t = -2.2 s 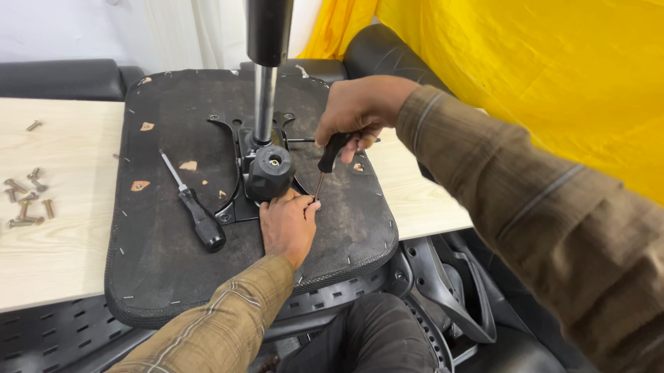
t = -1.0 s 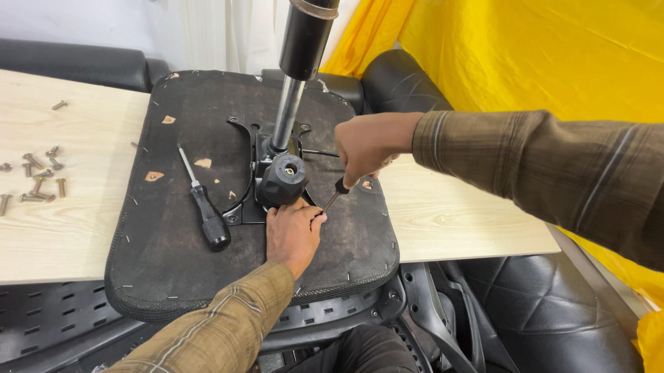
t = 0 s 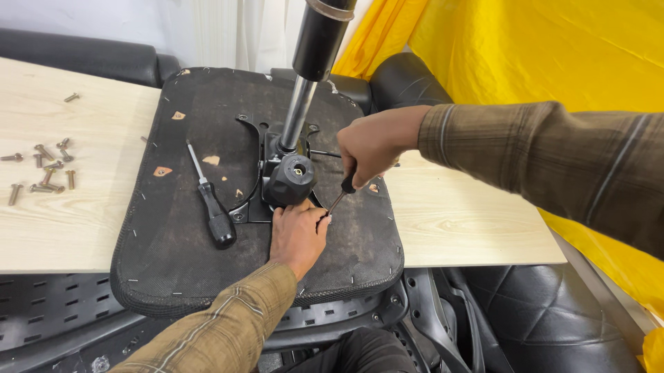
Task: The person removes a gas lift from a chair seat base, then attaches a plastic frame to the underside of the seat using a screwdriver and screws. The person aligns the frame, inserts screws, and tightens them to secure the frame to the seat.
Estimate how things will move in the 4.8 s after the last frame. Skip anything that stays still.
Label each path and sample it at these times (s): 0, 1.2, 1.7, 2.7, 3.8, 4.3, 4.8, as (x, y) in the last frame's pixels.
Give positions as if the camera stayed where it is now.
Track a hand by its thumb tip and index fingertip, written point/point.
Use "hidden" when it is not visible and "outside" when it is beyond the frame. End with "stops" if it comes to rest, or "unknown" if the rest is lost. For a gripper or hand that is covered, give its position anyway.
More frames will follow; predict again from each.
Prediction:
black-handled screwdriver: (349, 185) (353, 189) (348, 187) (349, 176) (359, 182) (355, 181) (359, 176)
left hand: (330, 220)/(326, 216) (332, 220)/(327, 216) (329, 219)/(324, 218) (330, 215)/(328, 212) (361, 181)/(377, 164) (363, 192)/(371, 173) (371, 198)/(374, 182)
right hand: (359, 186)/(372, 182) (362, 183)/(368, 175) (370, 181)/(362, 173) (350, 143)/(374, 135) (384, 159)/(376, 131) (365, 154)/(370, 124) (376, 154)/(374, 122)

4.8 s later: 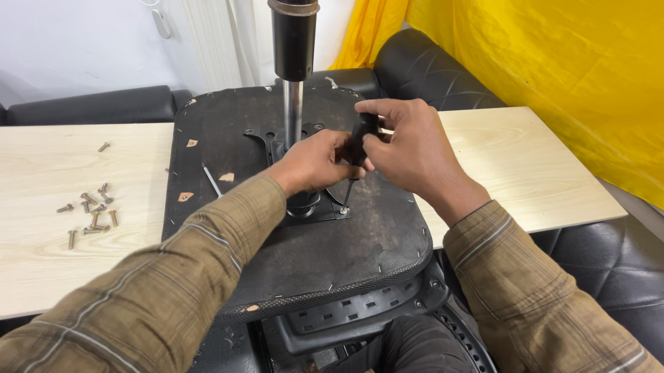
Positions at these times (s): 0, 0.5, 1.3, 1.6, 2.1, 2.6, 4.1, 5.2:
left hand: (373, 177)/(374, 161) (366, 173)/(367, 156) (358, 175)/(362, 149) (357, 182)/(353, 159) (358, 186)/(344, 164) (360, 177)/(350, 153) (356, 180)/(352, 159) (365, 175)/(356, 157)
right hand: (364, 133)/(355, 102) (360, 124)/(356, 97) (357, 131)/(353, 106) (353, 134)/(355, 107) (355, 132)/(360, 113) (349, 132)/(354, 109) (354, 130)/(353, 104) (357, 119)/(357, 101)

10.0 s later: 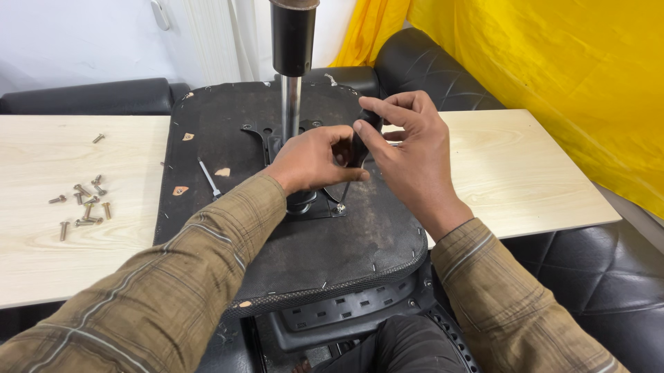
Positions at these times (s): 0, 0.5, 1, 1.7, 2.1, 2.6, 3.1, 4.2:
black-handled screwdriver: (357, 155) (358, 156) (355, 155) (374, 164) (420, 190) (407, 210) (361, 182) (350, 193)
left hand: (360, 181)/(345, 164) (362, 179)/(363, 155) (363, 180)/(360, 159) (362, 187)/(358, 144) (343, 215)/(340, 203) (350, 212)/(344, 204) (341, 219)/(332, 200) (335, 218)/(333, 203)
right hand: (360, 125)/(360, 102) (358, 129)/(359, 99) (362, 133)/(356, 101) (372, 142)/(385, 110) (428, 179)/(444, 180) (422, 221)/(430, 225) (352, 204)/(359, 198) (338, 209)/(344, 202)

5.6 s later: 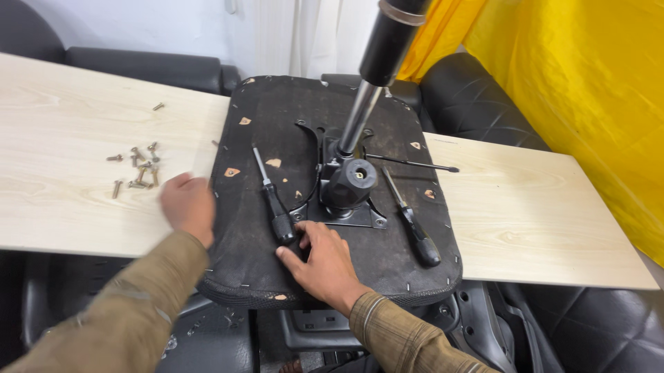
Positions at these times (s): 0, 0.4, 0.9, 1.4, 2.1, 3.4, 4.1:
black-handled screwdriver: (411, 221) (411, 221) (411, 221) (411, 221) (411, 221) (269, 235) (208, 153)
black-handled screwdriver: (274, 199) (242, 189) (195, 175) (210, 168) stops
left hand: (203, 179)/(193, 174) (245, 206)/(232, 192) (204, 189)/(188, 179) (283, 199)/(272, 181) (301, 213)/(296, 193) (279, 279)/(268, 242) (221, 184)/(214, 167)
right hand: (280, 253)/(297, 227) (265, 273)/(264, 233) (267, 274)/(266, 234) (348, 158)/(378, 131) (330, 186)/(353, 156) (264, 247)/(266, 238) (224, 303)/(237, 221)

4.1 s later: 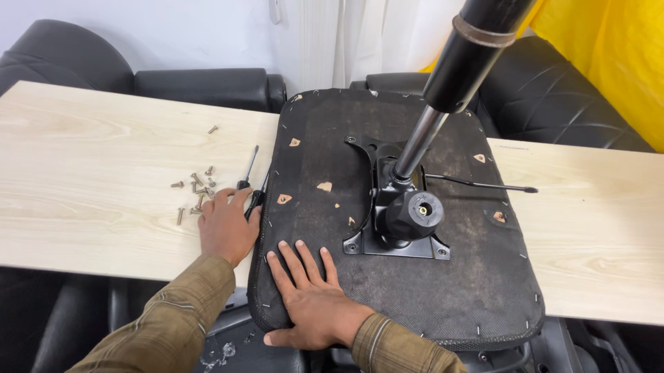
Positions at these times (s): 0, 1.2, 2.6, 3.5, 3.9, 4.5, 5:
black-handled screwdriver: (243, 186) (210, 192) stops
gas lift with black mounting mechanism: (400, 177) (400, 177) (438, 189) (591, 194) (598, 191) (642, 192) (642, 192)
left hand: (257, 211)/(250, 193) (303, 216)/(298, 198) (435, 240)/(427, 204) (576, 248)/(569, 217) (583, 234)/(582, 206) (504, 215)/(498, 188) (319, 197)/(267, 186)
right hand: (267, 344)/(275, 254) (268, 354)/(267, 267) (415, 229)/(433, 200) (587, 233)/(600, 211) (588, 224)/(603, 204) (601, 230)/outside (494, 235)/(499, 248)

